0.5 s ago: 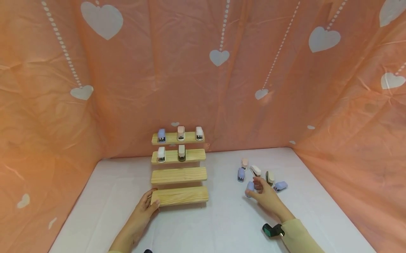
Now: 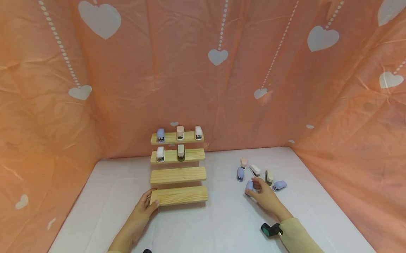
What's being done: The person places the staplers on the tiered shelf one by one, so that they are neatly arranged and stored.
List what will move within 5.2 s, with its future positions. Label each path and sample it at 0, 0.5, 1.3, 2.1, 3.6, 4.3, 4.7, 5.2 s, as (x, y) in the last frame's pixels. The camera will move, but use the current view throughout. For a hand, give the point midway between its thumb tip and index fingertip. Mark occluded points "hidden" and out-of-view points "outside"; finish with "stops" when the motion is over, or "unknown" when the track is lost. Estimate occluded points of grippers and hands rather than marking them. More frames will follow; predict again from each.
purple mini stapler: (250, 186) (248, 182) (217, 157) (200, 149) stops
right hand: (246, 185) (245, 179) (213, 156) (196, 149) (228, 163) (234, 171) stops

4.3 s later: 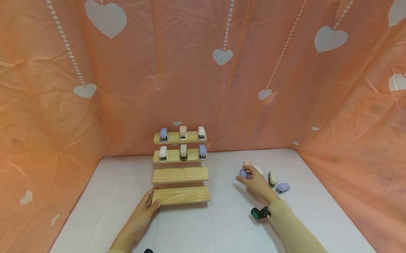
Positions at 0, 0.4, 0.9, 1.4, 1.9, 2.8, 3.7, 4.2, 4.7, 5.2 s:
purple mini stapler: (243, 174) (242, 175) (241, 176) (240, 176) (235, 176) (214, 172) (181, 173) (169, 173) (163, 171) (162, 171)
right hand: (237, 172) (236, 173) (237, 174) (236, 175) (231, 174) (212, 172) (178, 176) (166, 176) (161, 178) (161, 179)

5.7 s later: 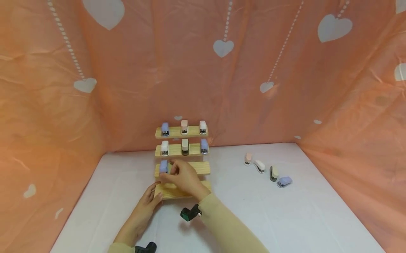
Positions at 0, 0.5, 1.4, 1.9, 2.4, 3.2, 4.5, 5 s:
pink mini stapler: (247, 158) (247, 158) (247, 158) (247, 157) (247, 158) (246, 162) (225, 162) (214, 166)
right hand: (164, 175) (209, 170) (243, 156) (243, 158) (244, 157) (242, 162) (220, 162) (210, 167)

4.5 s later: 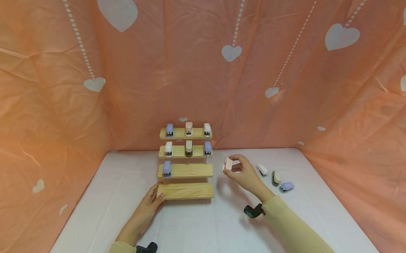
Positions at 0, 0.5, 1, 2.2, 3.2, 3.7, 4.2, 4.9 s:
pink mini stapler: (228, 164) (217, 168) (207, 170) (189, 167) stops
right hand: (223, 165) (213, 169) (204, 171) (186, 169) (224, 169) (269, 171) (291, 175) (287, 184)

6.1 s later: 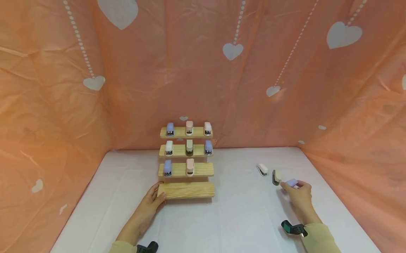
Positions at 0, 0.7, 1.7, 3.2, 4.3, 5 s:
purple mini stapler: (291, 183) (259, 173) (222, 168) (209, 167) stops
right hand: (289, 183) (254, 174) (217, 169) (206, 168) (244, 169) (267, 169)

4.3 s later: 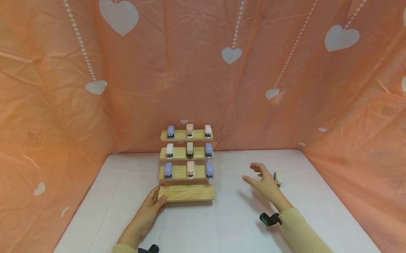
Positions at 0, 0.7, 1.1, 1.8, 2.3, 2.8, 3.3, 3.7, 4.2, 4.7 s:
cream and olive mini stapler: (277, 179) (277, 179) (277, 179) (277, 178) (278, 179) (277, 178) (267, 174) (249, 178) (229, 188) (216, 190)
right hand: (245, 171) (268, 171) (272, 172) (272, 176) (273, 176) (275, 175) (265, 171) (246, 178) (226, 189) (213, 191)

